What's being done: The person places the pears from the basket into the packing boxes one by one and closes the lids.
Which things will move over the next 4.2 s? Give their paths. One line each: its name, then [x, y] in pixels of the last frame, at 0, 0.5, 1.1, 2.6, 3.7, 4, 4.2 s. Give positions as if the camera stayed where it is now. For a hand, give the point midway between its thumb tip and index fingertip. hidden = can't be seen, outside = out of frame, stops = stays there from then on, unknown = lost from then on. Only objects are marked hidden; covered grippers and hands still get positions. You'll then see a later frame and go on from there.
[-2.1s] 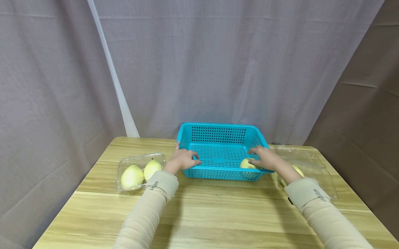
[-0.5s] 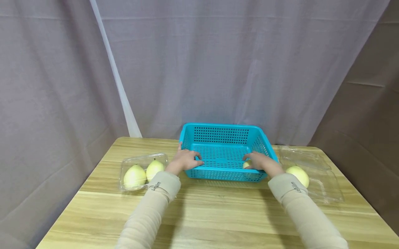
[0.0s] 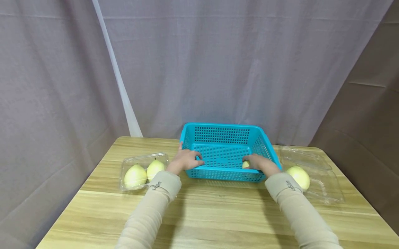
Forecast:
pale yellow pear: [251, 168] [250, 167] [249, 167] [248, 165] [252, 152] [257, 148] [259, 147]
right hand: [249, 166] [247, 163] [248, 161] [246, 163] [251, 146] [256, 143] [259, 141]

